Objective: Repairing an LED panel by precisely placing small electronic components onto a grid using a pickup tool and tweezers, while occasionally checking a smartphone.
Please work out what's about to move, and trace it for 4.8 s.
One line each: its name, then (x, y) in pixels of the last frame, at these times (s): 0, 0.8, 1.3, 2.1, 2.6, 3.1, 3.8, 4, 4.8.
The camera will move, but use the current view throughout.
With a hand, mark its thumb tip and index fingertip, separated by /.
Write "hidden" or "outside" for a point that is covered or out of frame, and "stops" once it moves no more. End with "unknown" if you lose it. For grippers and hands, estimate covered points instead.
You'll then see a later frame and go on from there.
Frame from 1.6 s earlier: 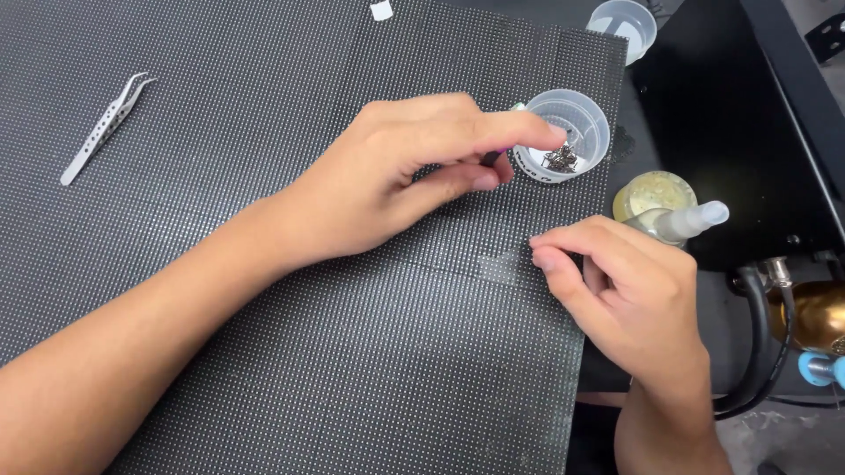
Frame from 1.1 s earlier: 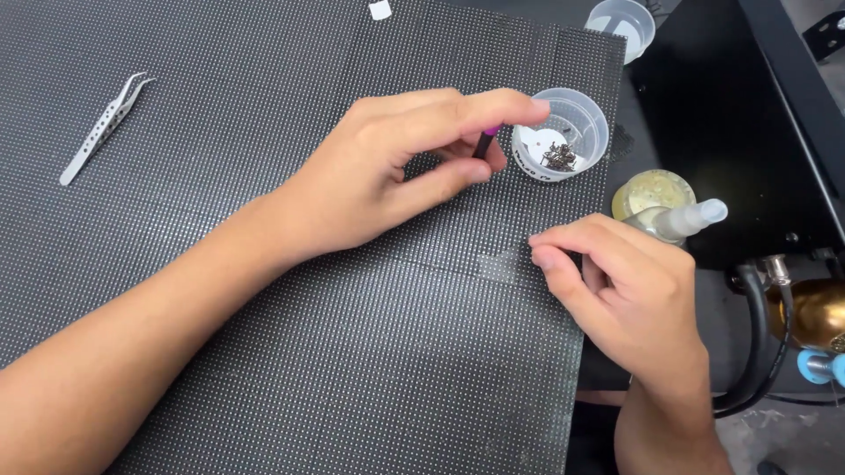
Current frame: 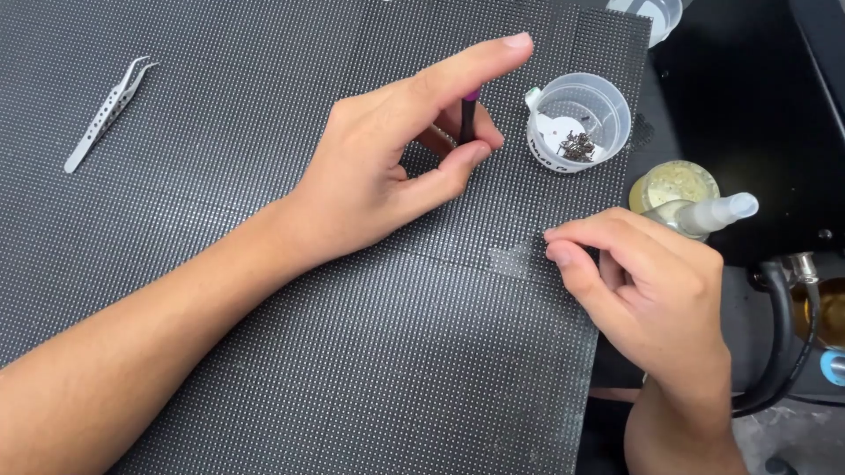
black precision screwdriver with purple cap: (467, 121) (472, 129) (469, 132) (393, 134) (421, 146) (420, 143) (480, 124) (474, 123) (470, 143)
left hand: (485, 145)/(512, 47) (492, 155)/(522, 67) (473, 167)/(516, 99) (402, 164)/(425, 98) (431, 178)/(464, 94) (415, 160)/(448, 96) (489, 143)/(549, 91) (496, 148)/(549, 79) (487, 166)/(535, 104)
right hand: (557, 240)/(551, 243) (557, 241)/(552, 243) (583, 246)/(579, 246) (606, 245)/(608, 251) (606, 249)/(606, 250) (608, 247)/(609, 248) (572, 242)/(563, 247) (562, 243)/(557, 245) (551, 244)/(546, 248)

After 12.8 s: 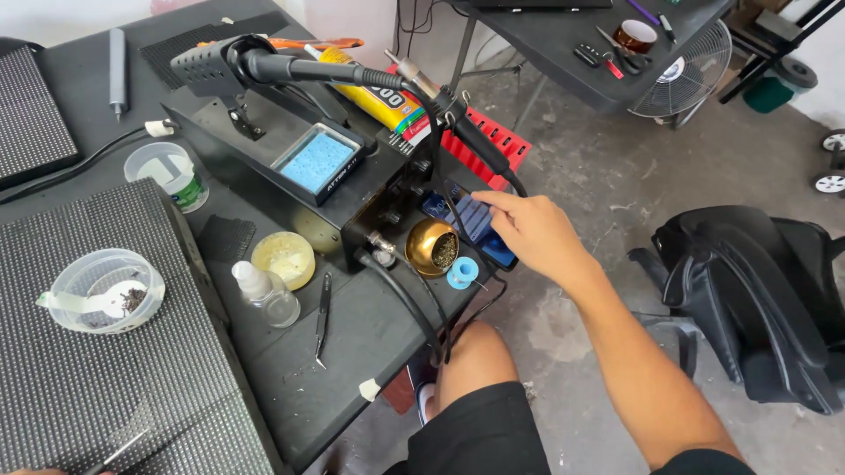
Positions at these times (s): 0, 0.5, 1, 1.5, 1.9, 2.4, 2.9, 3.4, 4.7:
black precision screwdriver with purple cap: hidden hidden (102, 465) outside outside outside (93, 474) (189, 468) outside
black smartphone: (475, 224) (475, 224) (471, 224) (501, 225) (534, 313) (411, 440) (506, 323) (565, 259) (553, 248)
right hand: (500, 213)/(479, 201) (498, 222)/(485, 207) (482, 262)/(490, 208) (495, 266)/(518, 211) (534, 350)/(513, 311) outside/(404, 395) (525, 337)/(493, 292) (544, 288)/(553, 244) (569, 264)/(542, 230)

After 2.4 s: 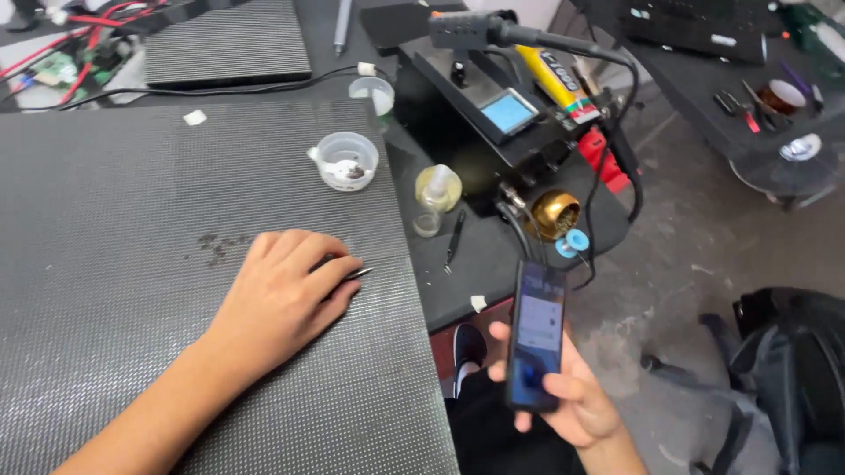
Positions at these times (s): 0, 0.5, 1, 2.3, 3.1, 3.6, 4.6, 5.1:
black precision screwdriver with purple cap: (341, 280) (347, 265) (410, 280) (390, 298) (392, 298) (388, 300) (406, 278) (412, 279)
black smartphone: (536, 336) (632, 280) (688, 254) (677, 244) (671, 280) (651, 309) (614, 311) (615, 312)
left hand: (357, 284)/(353, 266) (350, 275)/(340, 269) (411, 285)/(399, 283) (412, 291)/(397, 294) (413, 290)/(396, 298) (411, 299)/(397, 300) (405, 278)/(414, 266) (402, 284)/(420, 263)
right hand: (547, 378)/(532, 308) (651, 289)/(624, 255) (663, 270)/(678, 241) (692, 258)/(668, 229) (716, 278)/(668, 262) (708, 309)/(655, 292) (661, 303)/(612, 295) (666, 303)/(614, 294)

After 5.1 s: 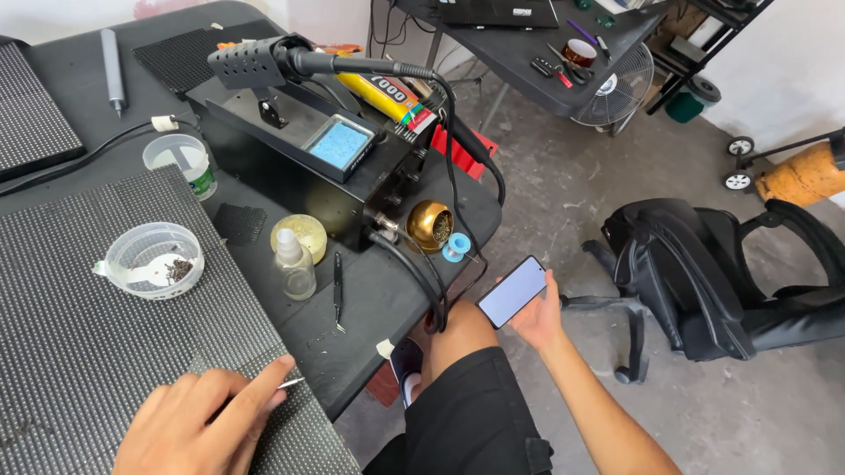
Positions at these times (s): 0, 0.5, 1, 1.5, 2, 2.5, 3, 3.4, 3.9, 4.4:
black precision screwdriver with purple cap: (281, 385) (251, 423) (253, 425) (255, 425) (256, 425) (256, 426) (254, 425) (233, 403) (225, 365) (200, 413)
left hand: (272, 396)/(284, 363) (292, 400)/(253, 429) (294, 407)/(251, 438) (296, 405)/(256, 431) (296, 406)/(262, 427) (295, 409)/(262, 426) (293, 405)/(266, 416) (241, 408)/(245, 381) (221, 397)/(233, 359) (229, 388)/(243, 368)
right hand: (549, 269)/(506, 275) (551, 266)/(505, 274) (524, 275)/(503, 278) (538, 270)/(506, 275) (547, 267)/(506, 274) (523, 277)/(504, 275) stops

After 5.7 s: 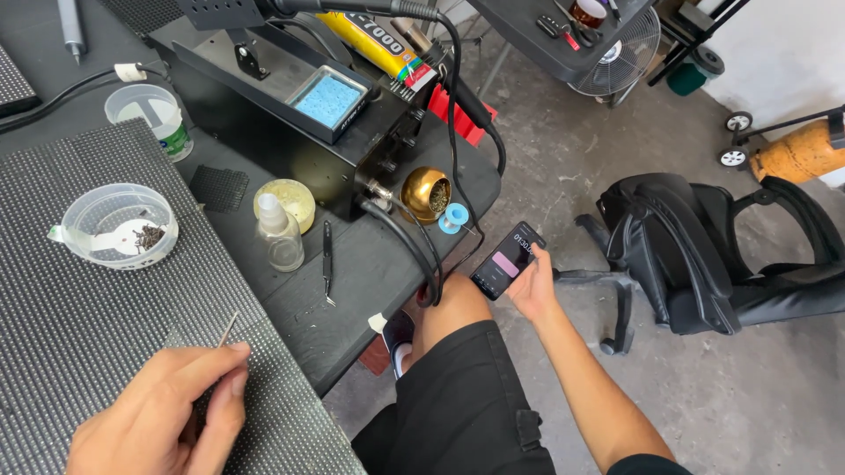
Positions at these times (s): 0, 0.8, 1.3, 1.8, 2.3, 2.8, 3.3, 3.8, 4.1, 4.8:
black precision screwdriver with purple cap: (203, 393) (213, 398) (231, 348) (218, 358) (221, 359) stops
left hand: (236, 371)/(245, 352) (242, 371)/(252, 355) (225, 382)/(253, 351) (222, 387)/(256, 351) (228, 385)/(257, 355) (231, 386)/(258, 357) (240, 386)/(259, 356) (245, 384)/(260, 358) stops

